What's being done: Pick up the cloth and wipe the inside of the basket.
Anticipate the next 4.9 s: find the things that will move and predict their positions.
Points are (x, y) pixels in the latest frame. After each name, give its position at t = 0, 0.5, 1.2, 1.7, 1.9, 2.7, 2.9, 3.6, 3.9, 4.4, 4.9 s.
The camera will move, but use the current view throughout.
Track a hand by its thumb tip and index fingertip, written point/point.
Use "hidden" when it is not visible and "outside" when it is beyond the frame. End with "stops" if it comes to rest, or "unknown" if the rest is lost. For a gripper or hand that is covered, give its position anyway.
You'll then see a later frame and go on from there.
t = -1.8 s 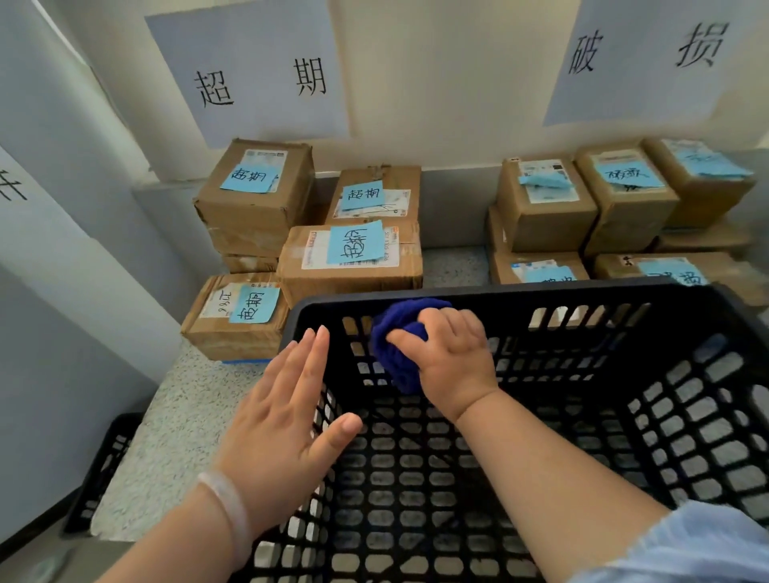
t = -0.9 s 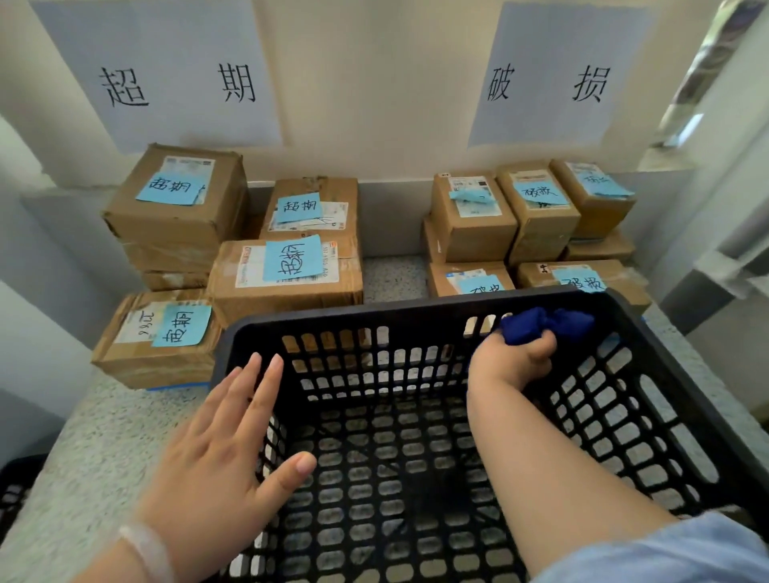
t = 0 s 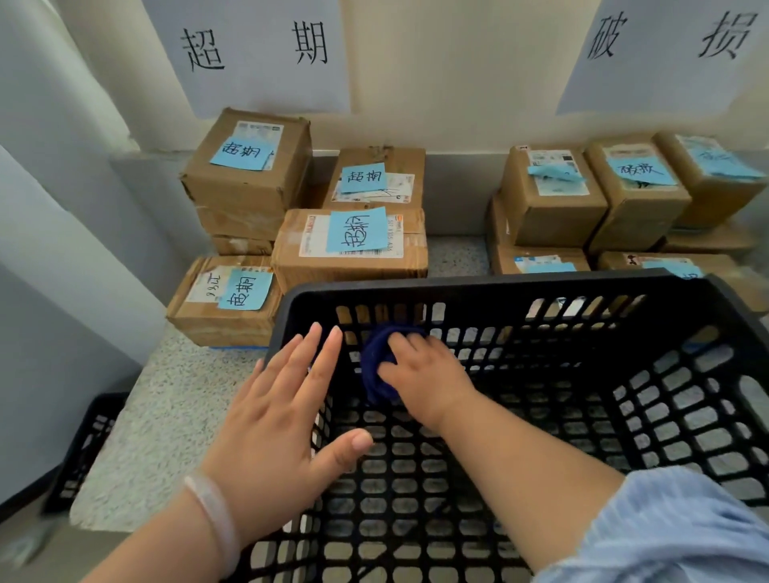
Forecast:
blue cloth: (387, 358) (550, 355) (532, 367) (368, 362) (387, 375) (536, 369) (423, 361) (301, 489) (302, 486) (282, 451) (265, 571)
left hand: (364, 434)/(332, 328) (364, 428)/(343, 329) (371, 435)/(347, 339) (365, 435)/(338, 329) (361, 430)/(336, 328) (359, 426)/(336, 324) (350, 425)/(316, 319) (313, 383)/(261, 303) (259, 390)/(211, 337) outside/(113, 541) outside/(110, 547)
right hand: (410, 401)/(396, 379) (584, 386)/(573, 358) (478, 365)/(502, 363) (336, 372)/(348, 361) (395, 368)/(401, 354) (511, 356)/(527, 355) (408, 351)/(415, 342) (283, 518)/(258, 482) (288, 480)/(279, 460) (255, 522)/(251, 478) outside

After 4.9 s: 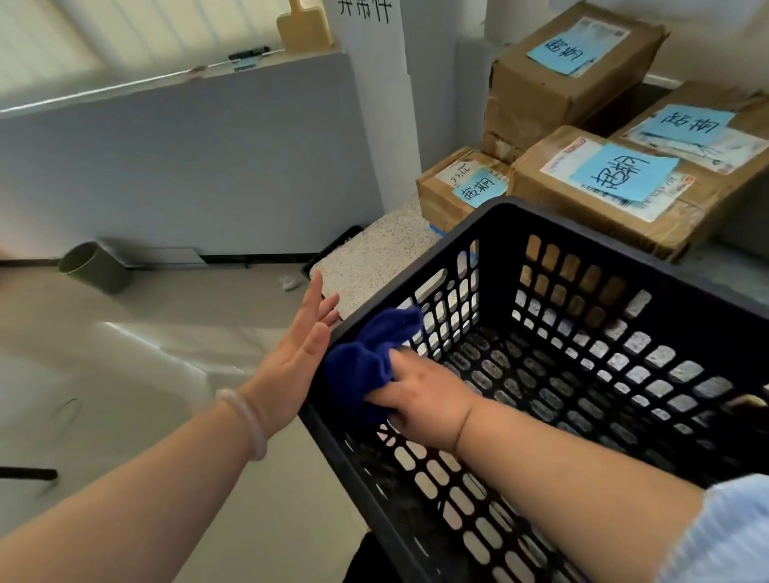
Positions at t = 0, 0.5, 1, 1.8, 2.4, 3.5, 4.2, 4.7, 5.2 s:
blue cloth: (367, 361) (433, 321) (470, 295) (386, 376) (493, 296) (468, 355) (436, 416) (493, 380) (449, 461)
left hand: (328, 312)/(317, 266) (337, 313)/(324, 261) (346, 317)/(338, 268) (346, 321)/(341, 272) (354, 322)/(356, 276) (353, 329)/(361, 282) (358, 330)/(363, 280) (371, 348)/(380, 287) (392, 368)/(385, 274)
right hand: (387, 409)/(357, 395) (459, 320)/(450, 304) (452, 300)/(455, 305) (351, 404)/(361, 398) (493, 296)/(518, 293) (472, 374)/(476, 343) (453, 446)/(432, 416) (496, 386)/(504, 359) (448, 489)/(427, 473)

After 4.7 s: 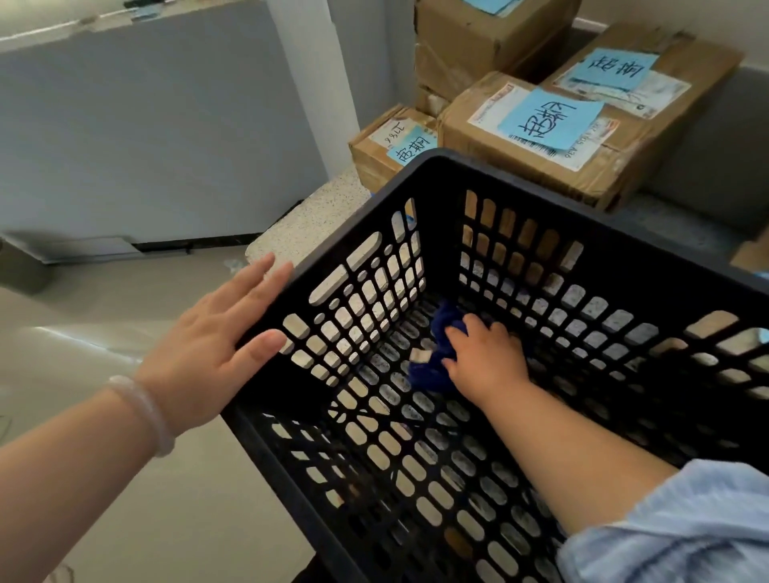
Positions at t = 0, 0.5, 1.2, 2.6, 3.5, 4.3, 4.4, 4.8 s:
blue cloth: (440, 349) (398, 436) (479, 379) (553, 469) (594, 426) (709, 472) (680, 467) (659, 553)
left hand: (283, 332)/(294, 262) (311, 351)/(300, 247) (316, 344)/(305, 252) (547, 510)/(607, 392) (571, 452)/(614, 428) (718, 473)/(731, 430) (682, 513)/(749, 494) outside
right hand: (443, 354)/(450, 327) (398, 464)/(377, 451) (475, 396)/(477, 376) (550, 407)/(556, 389) outside outside outside outside

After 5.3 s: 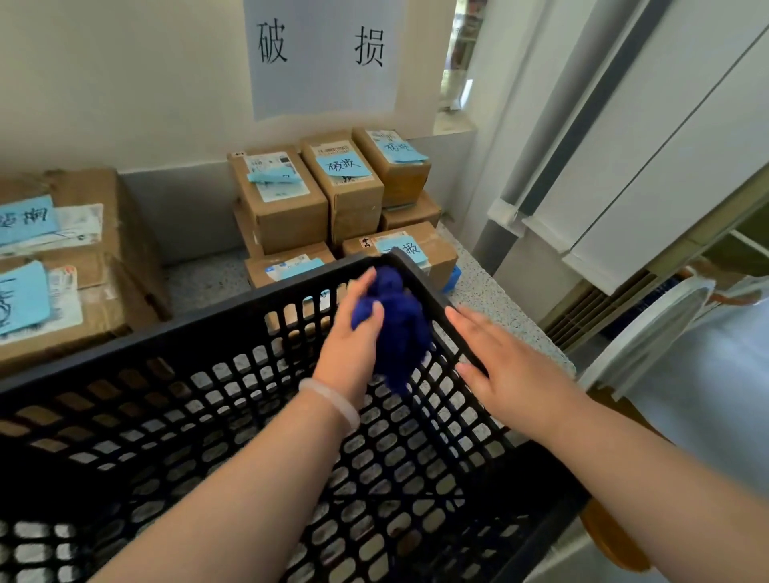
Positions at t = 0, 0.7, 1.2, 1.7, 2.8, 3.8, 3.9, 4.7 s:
blue cloth: (394, 327) (498, 471) (383, 298) (437, 432) (439, 499) (419, 533) (413, 549) outside
left hand: (381, 304)/(380, 269) (520, 487)/(528, 457) (384, 287)/(371, 271) (470, 455)/(476, 427) (409, 534)/(455, 510) (407, 561)/(435, 528) (399, 565)/(433, 542) outside/(370, 579)
right hand: (452, 361)/(444, 299) (465, 352)/(455, 301) (467, 346)/(452, 305) (459, 349)/(448, 309) (462, 343)/(450, 306) (450, 365)/(447, 305) (449, 367)/(449, 304) (446, 371)/(444, 304)

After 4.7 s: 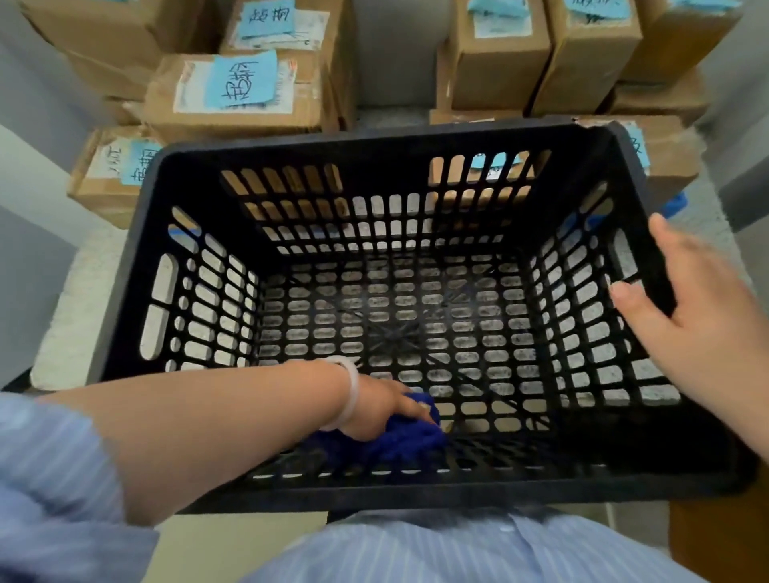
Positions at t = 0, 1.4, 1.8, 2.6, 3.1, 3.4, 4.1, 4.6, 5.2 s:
blue cloth: (390, 439) (232, 461) (204, 479) (227, 334) (182, 281) (235, 297) (177, 244) (127, 160) (432, 181)
left hand: (374, 426)/(432, 426) (216, 442)/(246, 434) (205, 451)/(217, 428) (199, 291)/(209, 249) (190, 330)/(151, 199) (184, 347)/(56, 223) (94, 377)/(88, 267) (95, 360)/(39, 271) (86, 351)/(80, 271)
right hand: (610, 281)/(651, 208) (414, 406)/(396, 362) (408, 403)/(390, 364) (226, 346)/(256, 272) (162, 260)/(212, 204) (231, 263)/(271, 218) (173, 223)/(181, 149) (134, 196)/(92, 145) (439, 179)/(427, 114)

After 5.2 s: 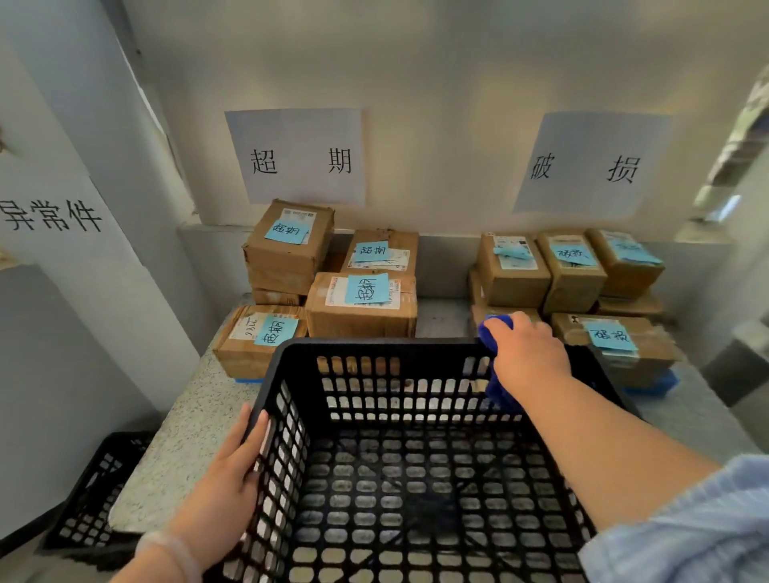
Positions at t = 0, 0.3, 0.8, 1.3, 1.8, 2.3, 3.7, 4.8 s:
blue cloth: (499, 355) (575, 388) (695, 551) outside outside outside (310, 393) outside
left hand: (254, 468)/(269, 404) (250, 473)/(271, 409) (253, 481)/(270, 413) (258, 476)/(268, 409) (269, 490)/(269, 432) outside (308, 357)/(316, 340) (616, 415)/(613, 361)
right hand: (504, 354)/(492, 315) (596, 356)/(576, 329) (726, 520)/(674, 479) outside outside outside outside/(366, 534) (742, 446)/(744, 422)

